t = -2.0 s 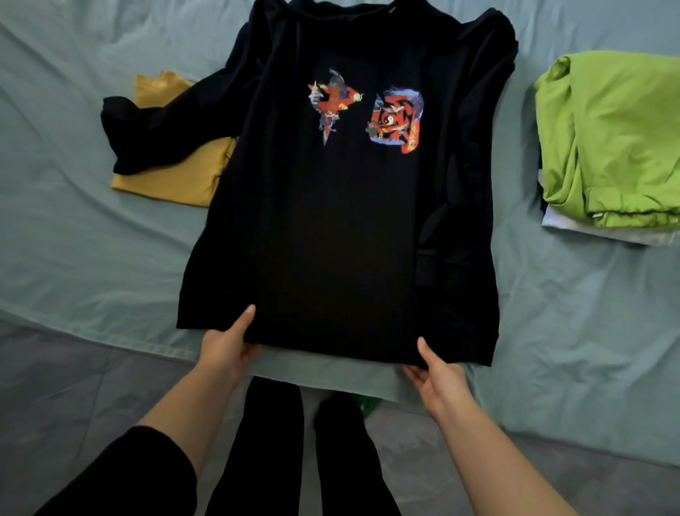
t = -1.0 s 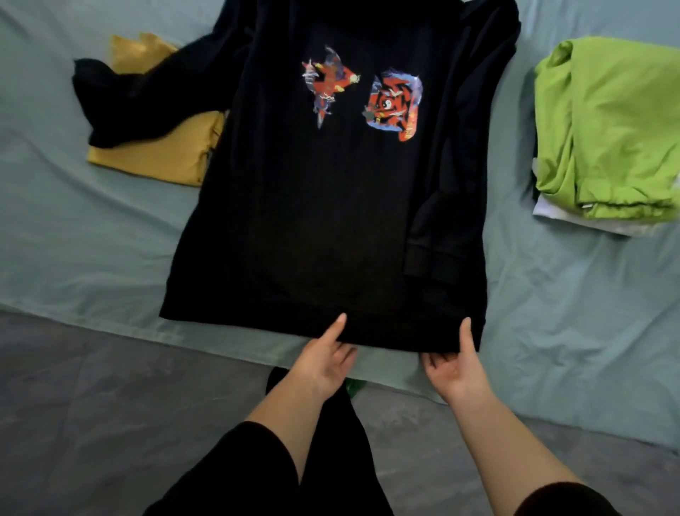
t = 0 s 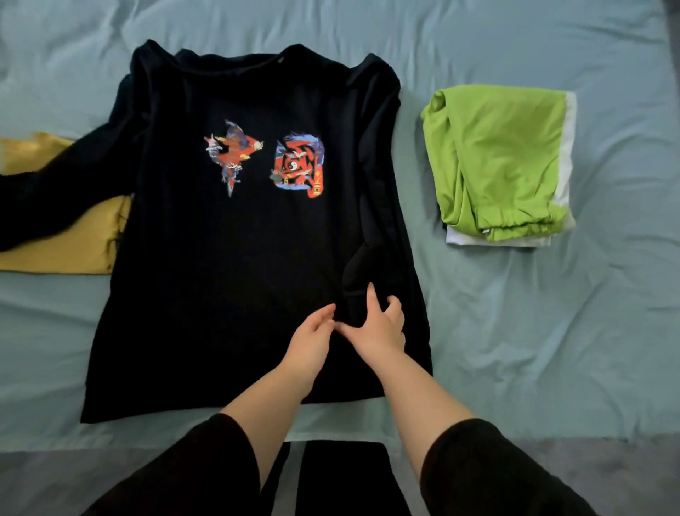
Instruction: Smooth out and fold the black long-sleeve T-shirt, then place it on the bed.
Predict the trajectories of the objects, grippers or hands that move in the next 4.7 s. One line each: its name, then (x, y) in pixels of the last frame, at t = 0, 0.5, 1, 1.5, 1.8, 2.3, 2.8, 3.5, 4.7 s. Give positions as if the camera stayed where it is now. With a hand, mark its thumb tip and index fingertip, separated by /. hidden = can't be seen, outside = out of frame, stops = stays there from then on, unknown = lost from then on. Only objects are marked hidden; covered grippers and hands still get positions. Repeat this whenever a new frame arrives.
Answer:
black long-sleeve T-shirt: (260, 226) (296, 226) (446, 183) (516, 157) (523, 153) (375, 185) (285, 232) (282, 225) (297, 160)
left hand: (331, 319)/(337, 304) (492, 254)/(448, 203) outside/(641, 93) outside outside (616, 35)/(610, 40) (328, 183)/(325, 172) (169, 135)/(168, 123) (406, 165)/(404, 139)
right hand: (339, 319)/(373, 284) (516, 228)/(509, 208) outside outside outside (596, 117)/(540, 128) (412, 167)/(405, 173) (318, 170)/(317, 174) (416, 172)/(405, 178)

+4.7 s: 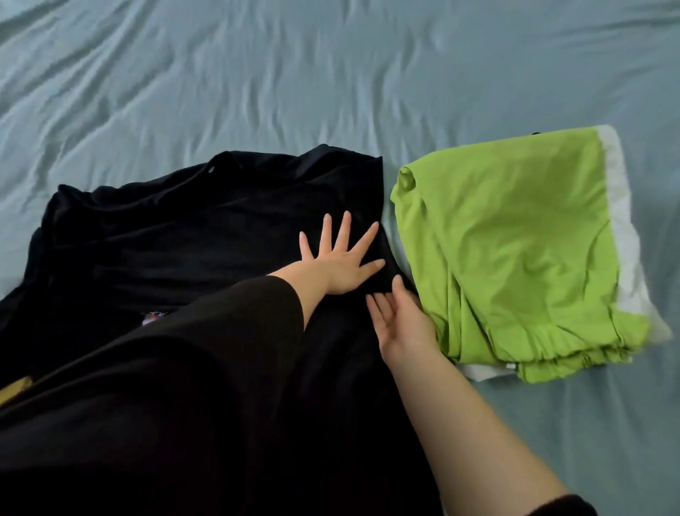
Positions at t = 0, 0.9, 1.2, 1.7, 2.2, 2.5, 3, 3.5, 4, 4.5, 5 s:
black long-sleeve T-shirt: (234, 287) (223, 388) (223, 388) (223, 388) (223, 388) (223, 388) (92, 420) outside outside outside outside
left hand: (382, 261)/(377, 225) (323, 430)/(261, 357) (318, 471)/(265, 360) (33, 473)/(11, 401) outside/(12, 395) outside/(16, 395) outside outside outside outside outside
right hand: (394, 275)/(384, 280) (348, 396)/(362, 341) (317, 409)/(353, 347) (43, 465)/(66, 385) (85, 457)/(96, 380) (89, 454)/(100, 379) (76, 454)/(92, 377) outside outside outside outside

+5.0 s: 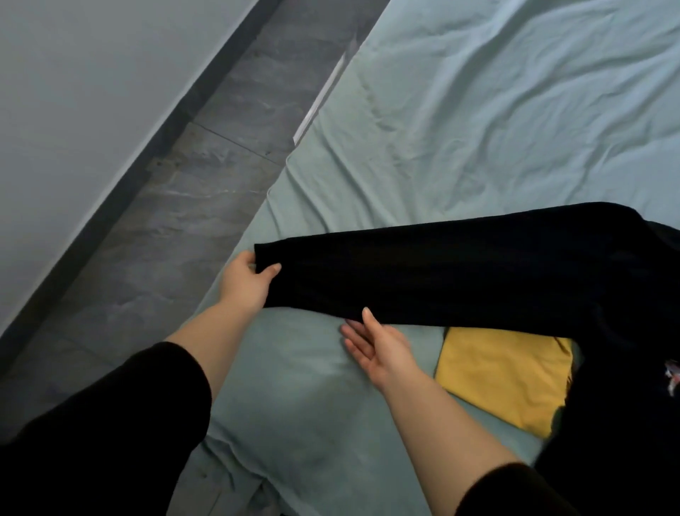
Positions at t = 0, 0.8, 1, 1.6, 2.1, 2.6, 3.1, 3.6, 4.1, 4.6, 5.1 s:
black long-sleeve T-shirt: (627, 372) outside outside outside outside outside outside outside outside outside outside
left hand: (278, 265)/(269, 261) (461, 335)/(470, 312) (554, 366)/(533, 306) (633, 348)/(662, 308) outside (679, 352)/(665, 303) (631, 509)/(628, 453) outside/(542, 480) outside outside outside
right hand: (358, 308)/(356, 318) (520, 313)/(512, 303) outside outside outside outside outside outside outside outside outside

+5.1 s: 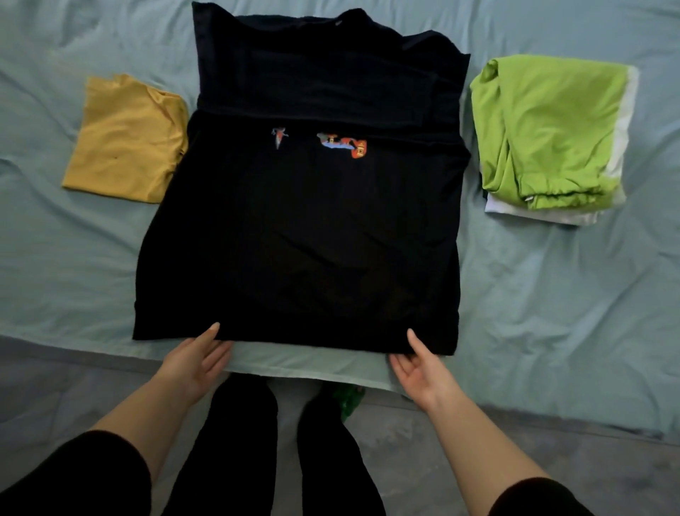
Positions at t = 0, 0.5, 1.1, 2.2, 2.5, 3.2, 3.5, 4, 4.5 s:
black long-sleeve T-shirt: (313, 186) (317, 194) (322, 217) (319, 180) (316, 177) (324, 168) (324, 164) (322, 160) (319, 151)
left hand: (222, 325)/(217, 327) (252, 350)/(247, 357) (243, 293)/(233, 331) (256, 144)/(240, 144) (252, 129)/(244, 128) (254, 79)/(255, 81) (270, 72)/(270, 68) (263, 84)/(257, 74) (244, 86)/(245, 81)
right hand: (403, 333)/(404, 329) (375, 349)/(372, 364) (396, 292)/(386, 312) (413, 170)/(402, 151) (379, 156)/(393, 147) (378, 102)/(385, 96) (374, 86)/(382, 75) (385, 100)/(397, 95) (404, 109)/(405, 100)

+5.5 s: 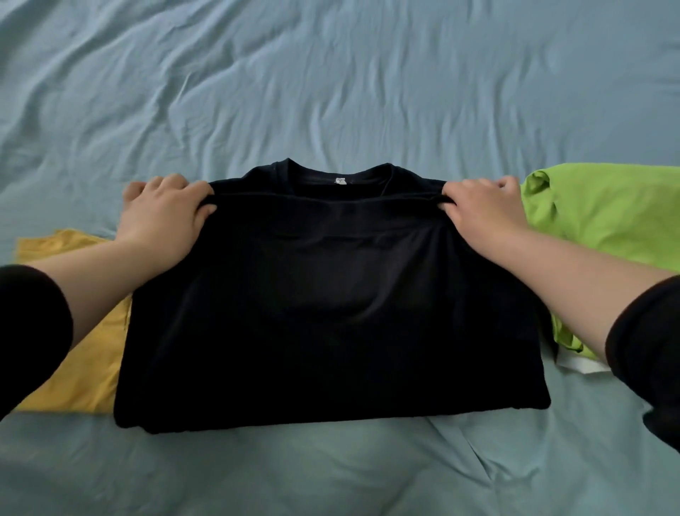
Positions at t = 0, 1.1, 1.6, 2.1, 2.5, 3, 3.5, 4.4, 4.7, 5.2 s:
black long-sleeve T-shirt: (335, 301) (335, 292) (335, 292) (329, 293) (386, 432) (402, 428) (448, 472) (419, 465) (366, 445) (323, 418)
left hand: (208, 196)/(204, 192) (284, 305)/(271, 256) (281, 443)/(256, 353) (358, 392)/(381, 346) outside/(429, 495) (536, 485)/(535, 421) (567, 406)/(574, 387) (449, 372)/(469, 383) (334, 350)/(353, 360) (221, 364)/(254, 360)
right hand: (445, 197)/(452, 197) (380, 293)/(391, 251) (414, 427)/(432, 389) (514, 372)/(508, 360) outside outside outside outside outside outside

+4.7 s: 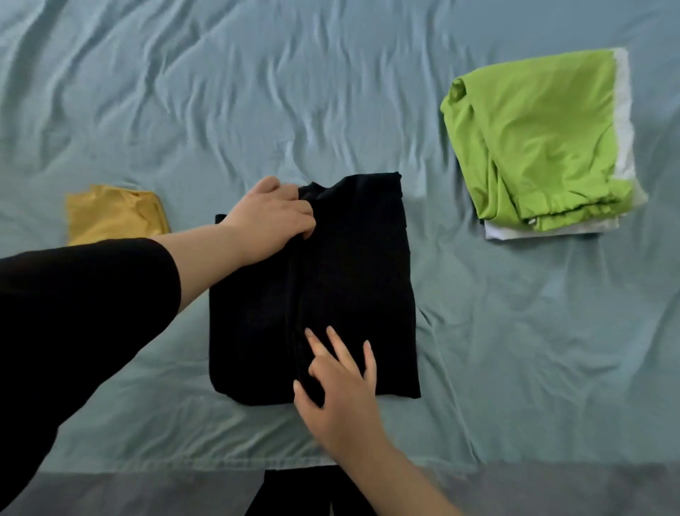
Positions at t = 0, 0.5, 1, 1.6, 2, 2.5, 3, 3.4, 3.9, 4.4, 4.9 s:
black long-sleeve T-shirt: (319, 293) (297, 293) (299, 292) (301, 296) (287, 289) (79, 208) (127, 260) stops
left hand: (288, 228)/(304, 236) (215, 256)/(241, 256) (269, 267)/(252, 236) (254, 321)/(198, 300) (224, 280)/(218, 274) outside (38, 274)/outside (105, 311)/(79, 253) (121, 368)/(127, 334) outside outside/(507, 505)
right hand: (294, 384)/(311, 394) (216, 390)/(235, 382) (326, 216)/(342, 192) (348, 318)/(379, 284) (314, 273)/(328, 262) (55, 172)/(105, 164) (152, 289)/(176, 255) (116, 304)/(125, 247) (202, 382)/(214, 373) outside outside

